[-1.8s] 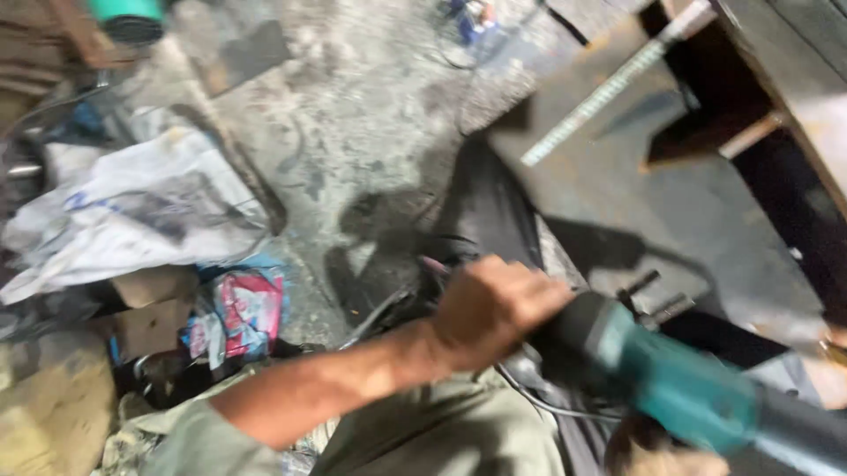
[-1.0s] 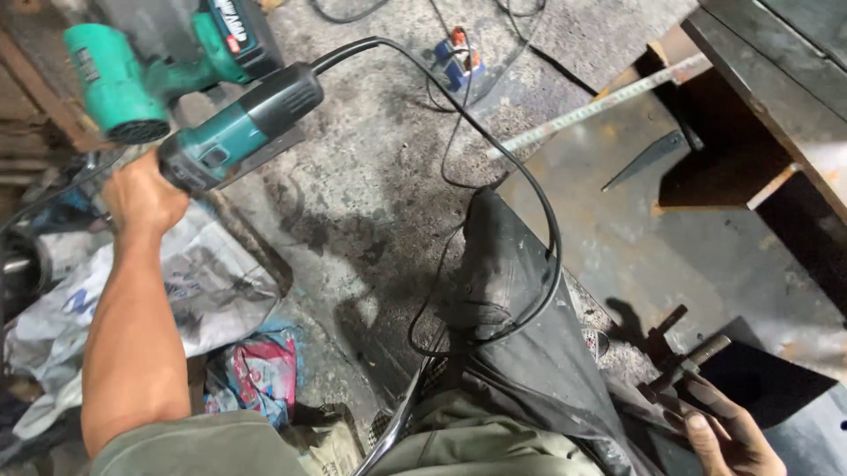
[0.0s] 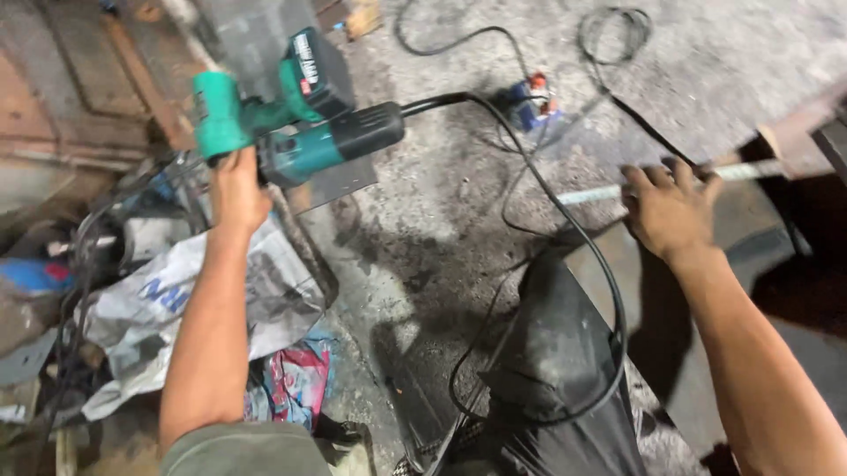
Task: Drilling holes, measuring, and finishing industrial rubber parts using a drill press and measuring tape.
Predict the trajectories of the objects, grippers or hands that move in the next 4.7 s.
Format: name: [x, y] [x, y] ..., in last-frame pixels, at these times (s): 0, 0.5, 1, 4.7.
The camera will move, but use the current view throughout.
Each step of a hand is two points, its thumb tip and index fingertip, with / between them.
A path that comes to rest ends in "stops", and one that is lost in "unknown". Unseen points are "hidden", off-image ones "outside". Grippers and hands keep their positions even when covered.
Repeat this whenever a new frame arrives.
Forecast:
measuring tape strip: [668, 181] [680, 221] [726, 217] [581, 146]
left hand: [262, 186]/[252, 147] [286, 187]/[239, 147] [291, 181]/[247, 130] unknown
right hand: [628, 203]/[629, 172] [687, 233]/[674, 220] [684, 274]/[672, 242] outside

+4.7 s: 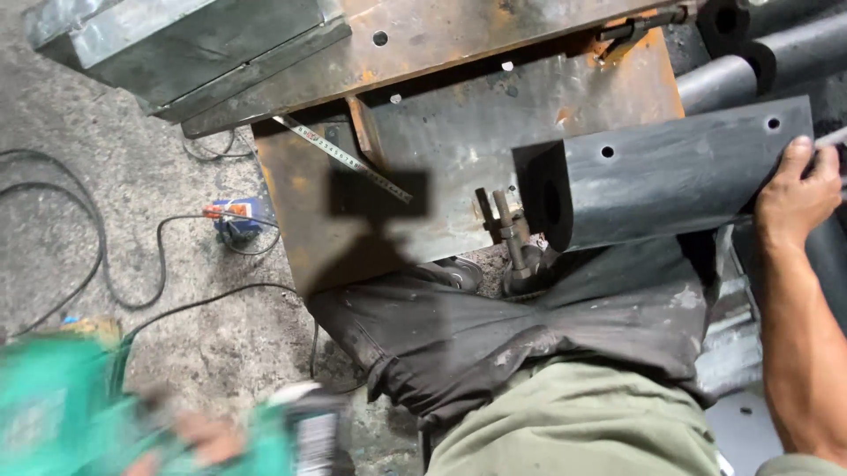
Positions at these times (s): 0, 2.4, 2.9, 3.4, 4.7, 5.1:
green cordless blower: hidden outside outside [87, 436] hidden hidden
black rubber fender block: [668, 175] hidden hidden [698, 186] [783, 232] [626, 293]

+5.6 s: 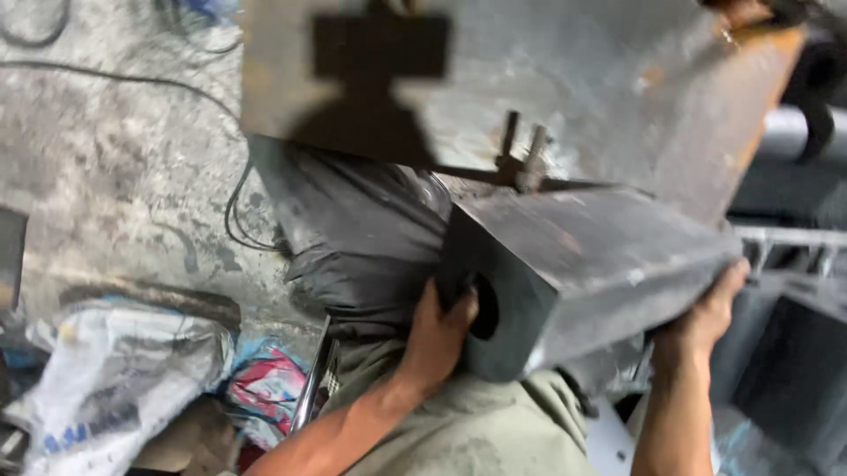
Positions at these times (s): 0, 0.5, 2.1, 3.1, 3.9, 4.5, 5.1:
black rubber fender block: [582, 278] [581, 288] [611, 269] [595, 273] [662, 70] [607, 54] [596, 22]
left hand: [467, 296]/[452, 278] [510, 422]/[478, 340] [526, 348]/[490, 299] [469, 284]/[453, 272] [532, 39]/[511, 56] [478, 37]/[457, 61] [437, 71]/[446, 77]
right hand: [735, 259]/[710, 236] [756, 281]/[713, 254] outside [750, 331]/[699, 341] outside/[779, 98] [777, 87]/[713, 111] [648, 134]/[693, 95]

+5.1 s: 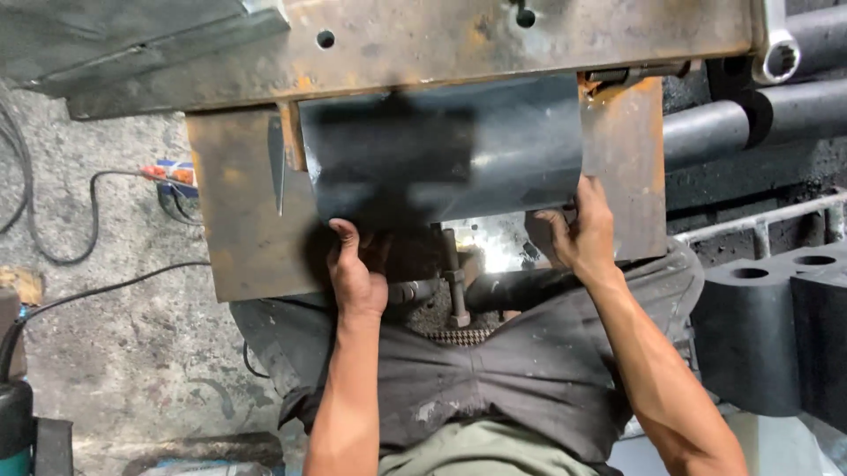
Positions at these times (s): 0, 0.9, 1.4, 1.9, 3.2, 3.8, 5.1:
black rubber fender block: [443, 149] [446, 133] [432, 122] stops
welded steel tube spacer: [139, 37] [139, 37] [139, 37] outside [466, 205] [465, 185] [459, 170]
left hand: [338, 217]/[359, 210] [323, 167]/[339, 167] outside outside [393, 244]/[366, 205] [376, 233]/[368, 201] [373, 206]/[373, 222]
right hand: [542, 206]/[561, 169] [542, 170]/[568, 128] [508, 206]/[510, 186] [485, 259]/[483, 242] [553, 214]/[558, 198] [575, 207]/[564, 188] [462, 287]/[447, 287]

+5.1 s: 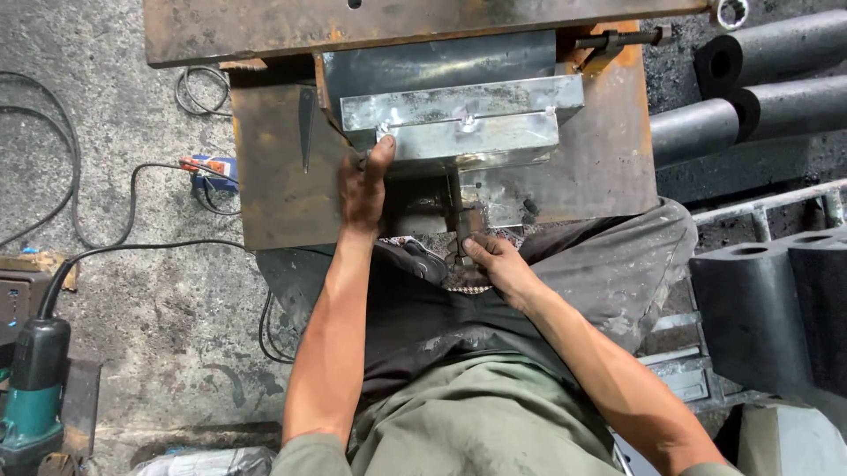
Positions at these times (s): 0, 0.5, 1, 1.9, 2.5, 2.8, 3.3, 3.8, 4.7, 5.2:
welded steel tube spacer: [462, 122] [455, 125] [459, 131] [452, 133] [445, 142] [435, 152] [425, 138] [418, 147] [413, 138] [418, 152]
steel clamping bolt: [461, 222] [458, 223] [460, 217] [462, 210] [455, 214] [459, 226] [451, 219] [455, 223] [450, 229] [441, 218]
left hand: [385, 146]/[385, 169] [377, 145]/[373, 157] [390, 147]/[388, 143] [385, 154]/[393, 154] [374, 158]/[379, 153] [364, 163]/[370, 169] [354, 151]/[360, 152] [347, 152]/[350, 150] [348, 143]/[351, 144] [377, 141]/[338, 137]
right hand: [468, 242]/[454, 246] [456, 245]/[455, 250] [469, 243]/[459, 250] [467, 240]/[465, 236] [460, 248]/[455, 248] [450, 258]/[461, 254] [466, 235]/[447, 249] [468, 230]/[455, 262] [471, 234]/[443, 257] [461, 230]/[436, 254]

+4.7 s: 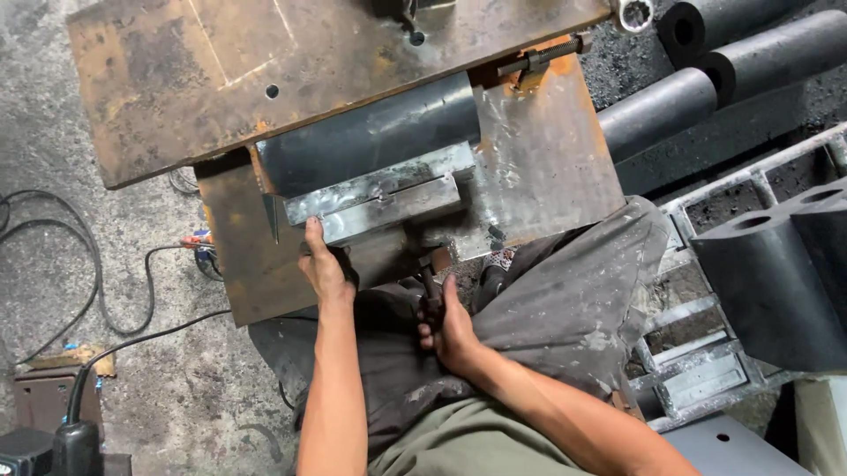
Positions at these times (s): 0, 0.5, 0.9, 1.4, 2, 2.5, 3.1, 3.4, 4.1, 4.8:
silver ring wrench: [634, 13] [634, 13] [634, 13] [634, 13] [634, 13] [634, 13] [634, 13] [634, 13] [634, 13] [625, 160]
left hand: [310, 223]/[319, 218] [323, 227]/[289, 229] [386, 111]/[350, 78] [363, 78]/[334, 62] [400, 120]/[359, 82] [398, 102]/[371, 77] [392, 93]/[371, 73] [391, 93]/[370, 73] [359, 97]/[345, 78] [342, 111]/[323, 95]
right hand: [452, 277]/[427, 306] [441, 275]/[420, 304] [435, 290]/[432, 289] [455, 282]/[438, 317] [426, 303]/[438, 293] [435, 287]/[431, 312] [414, 293]/[413, 311] [412, 292]/[430, 306] [621, 95]/[638, 76] [645, 257]/[650, 249]

